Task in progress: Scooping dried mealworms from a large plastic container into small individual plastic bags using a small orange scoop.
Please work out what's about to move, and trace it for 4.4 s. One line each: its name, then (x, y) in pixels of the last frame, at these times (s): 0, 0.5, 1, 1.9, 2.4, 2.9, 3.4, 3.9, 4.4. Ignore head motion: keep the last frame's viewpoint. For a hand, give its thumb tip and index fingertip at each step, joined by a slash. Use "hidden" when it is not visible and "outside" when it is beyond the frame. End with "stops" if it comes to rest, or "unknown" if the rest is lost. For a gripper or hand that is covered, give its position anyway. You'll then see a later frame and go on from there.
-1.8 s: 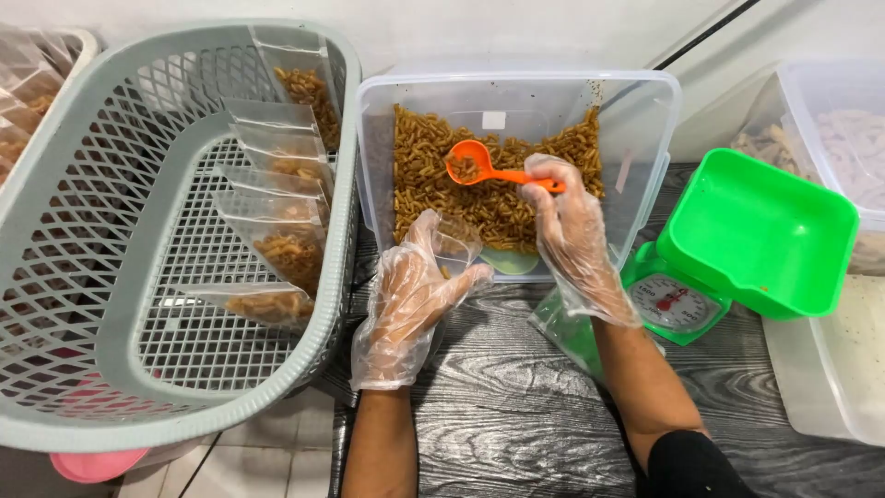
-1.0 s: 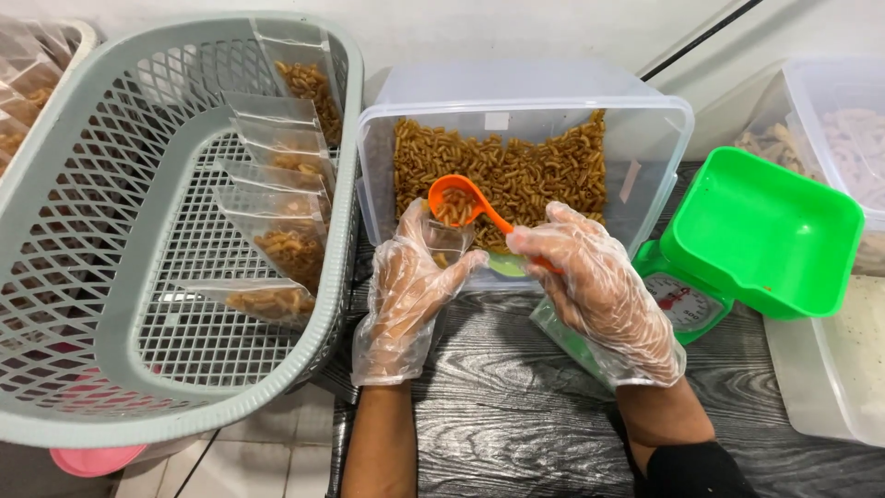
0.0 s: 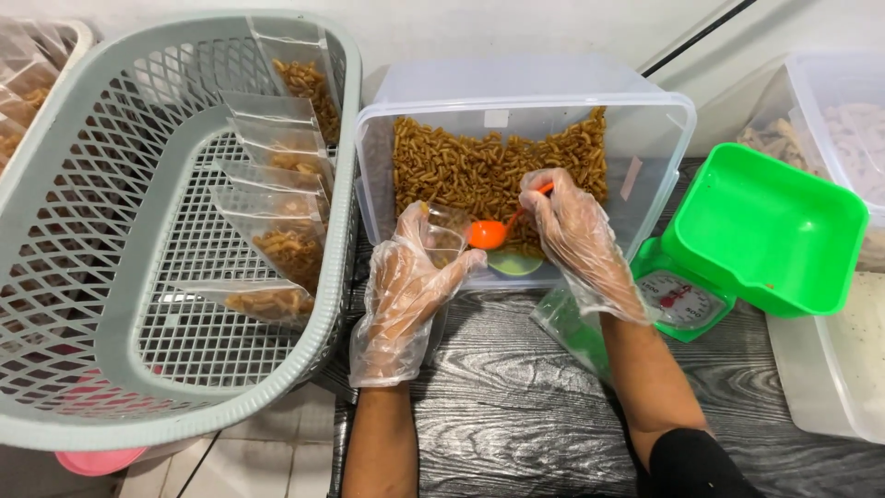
small orange scoop: (503, 227) (512, 182) (514, 189) (494, 193) (530, 215) (493, 188) (487, 197) (522, 176) (502, 204)
small clear plastic bag: (444, 239) (448, 243) (450, 244) (452, 247) (446, 242) (447, 246) (445, 247) (442, 242) (467, 291)
left hand: (486, 253)/(430, 208) (485, 258)/(433, 214) (488, 255)/(435, 210) (489, 264)/(435, 188) (485, 259)/(426, 196) (484, 256)/(425, 196) (485, 259)/(427, 201) (482, 259)/(415, 189) (518, 324)/(441, 225)
right hand: (525, 190)/(530, 191) (546, 163)/(549, 166) (580, 194)/(585, 187) (529, 270)/(525, 242) (534, 201)/(545, 195) (510, 187)/(519, 177) (527, 246)/(529, 225) (556, 227)/(555, 196) (537, 206)/(546, 196)

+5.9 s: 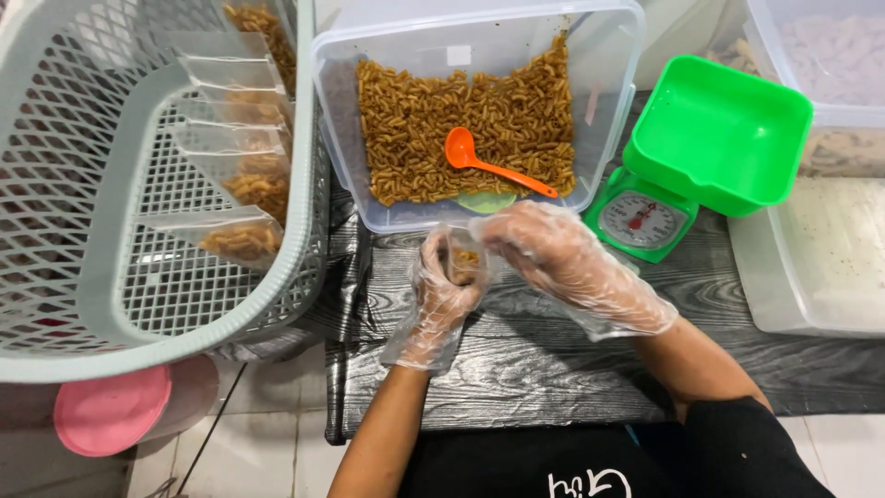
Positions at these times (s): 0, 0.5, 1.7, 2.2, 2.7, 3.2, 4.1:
small orange scoop: (481, 163) (479, 163) (424, 130) (413, 113) (459, 155) (464, 177) (481, 160)
small clear plastic bag: (465, 259) (444, 252) (434, 244) (432, 244) stops
left hand: (489, 274)/(448, 233) (475, 266)/(425, 227) (472, 260)/(416, 219) (470, 257)/(415, 219) (469, 246)/(410, 215) (468, 248)/(411, 217) (462, 251)/(405, 218)
right hand: (488, 238)/(473, 242) (528, 201)/(526, 184) (432, 100)/(437, 109) (425, 92)/(429, 100) (516, 136)/(526, 125) (500, 197)/(503, 186) (512, 171)/(510, 160)

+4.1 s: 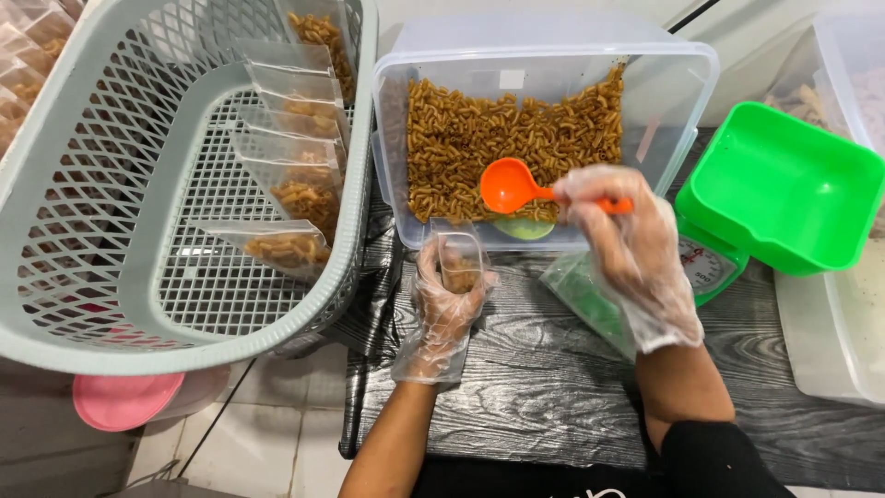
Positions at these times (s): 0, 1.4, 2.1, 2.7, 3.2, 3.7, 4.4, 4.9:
small orange scoop: (535, 192) (465, 118) (522, 222) (510, 224) (504, 192) (445, 151) (502, 148) (467, 122)
left hand: (497, 276)/(442, 236) (494, 277)/(445, 235) (503, 282)/(460, 247) (511, 283)/(457, 242) (505, 283)/(453, 244) stops
right hand: (565, 206)/(564, 195) (489, 111)/(483, 106) (562, 242)/(572, 228) (542, 297)/(523, 294) (505, 178)/(507, 177) (459, 115)/(462, 116) (510, 119)/(512, 121) (483, 103)/(483, 106)

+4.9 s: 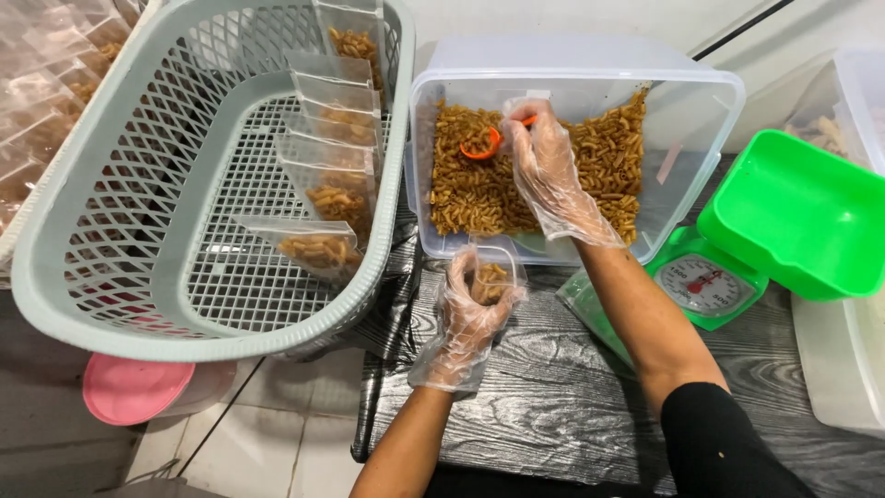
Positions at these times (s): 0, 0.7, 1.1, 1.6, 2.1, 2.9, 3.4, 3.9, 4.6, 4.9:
small orange scoop: (494, 137) (548, 223) (543, 236) (542, 208) (528, 186) (537, 195) stops
small clear plastic bag: (491, 275) (491, 277) (492, 279) (490, 276) (490, 281) (504, 282) (540, 300) (573, 288) (545, 256) (550, 251)
left hand: (517, 292)/(471, 250) (521, 289)/(471, 251) (523, 290)/(473, 250) (528, 292)/(478, 250) (523, 298)/(474, 261) (547, 314)/(499, 260) (568, 342)/(552, 272) (559, 333)/(555, 303) (503, 284)/(494, 286) (507, 276)/(507, 273)
right hand: (511, 120)/(511, 122) (617, 218)/(635, 202) (585, 283)/(577, 276) (588, 305)/(570, 275) (576, 190)/(583, 175) (525, 286)/(520, 283) (559, 292)/(572, 290) (591, 258)/(612, 277) (597, 242)/(601, 267) (603, 239)/(602, 263)

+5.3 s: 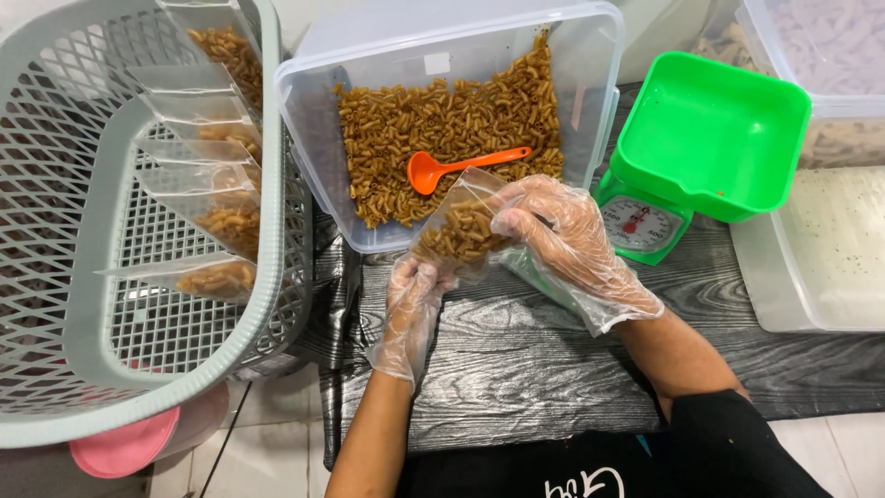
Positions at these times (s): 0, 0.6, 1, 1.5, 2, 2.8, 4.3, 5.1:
small clear plastic bag: (462, 227) (462, 227) (470, 227) (478, 230) (471, 239) (473, 261) (457, 264) (460, 261)
left hand: (431, 258)/(430, 251) (425, 261)/(426, 255) (424, 263)/(428, 262) (445, 272)/(440, 259) (427, 260)/(430, 271) (443, 263)/(452, 272) (492, 284)/(440, 241) (502, 283)/(466, 249)
right hand: (501, 211)/(508, 233) (503, 207)/(509, 230) (507, 195)/(520, 218) (516, 190)/(522, 206) (500, 251)/(497, 232) (486, 286)/(506, 279) (488, 266)/(476, 235) (491, 268)/(487, 264)

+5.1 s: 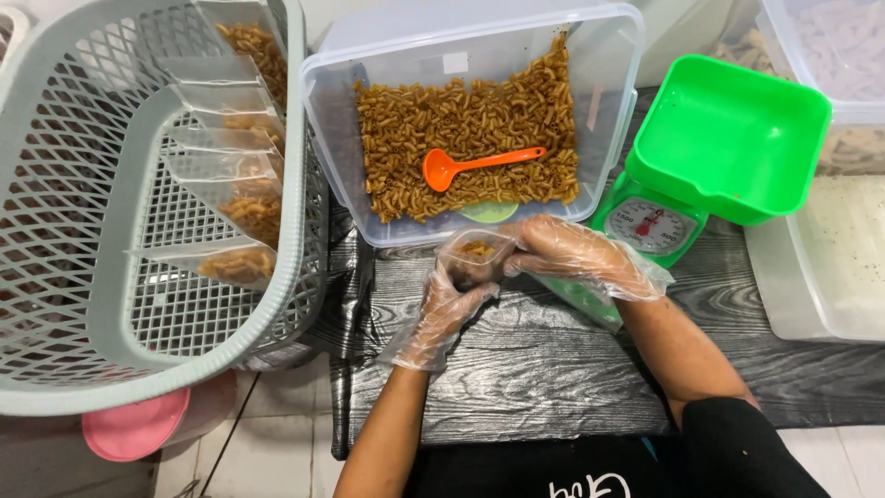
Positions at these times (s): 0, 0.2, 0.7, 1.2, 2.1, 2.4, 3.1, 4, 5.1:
small clear plastic bag: (473, 259) (476, 258) (475, 258) (473, 258) (475, 259) (475, 259) (508, 253) (758, 79) (752, 96)
left hand: (514, 282)/(479, 247) (513, 278)/(483, 251) (506, 279)/(483, 260) (504, 276)/(485, 260) (501, 283)/(482, 269) (503, 279)/(490, 266) (557, 291)/(540, 258) (744, 131)/(732, 64) (705, 119)/(714, 39)
right hand: (504, 266)/(499, 263) (515, 269)/(509, 265) (505, 266)/(505, 267) (498, 264)/(500, 265) (508, 262)/(505, 261) (509, 262)/(510, 262) (543, 257)/(540, 258) (816, 100)/(802, 112) (847, 114)/(860, 74)

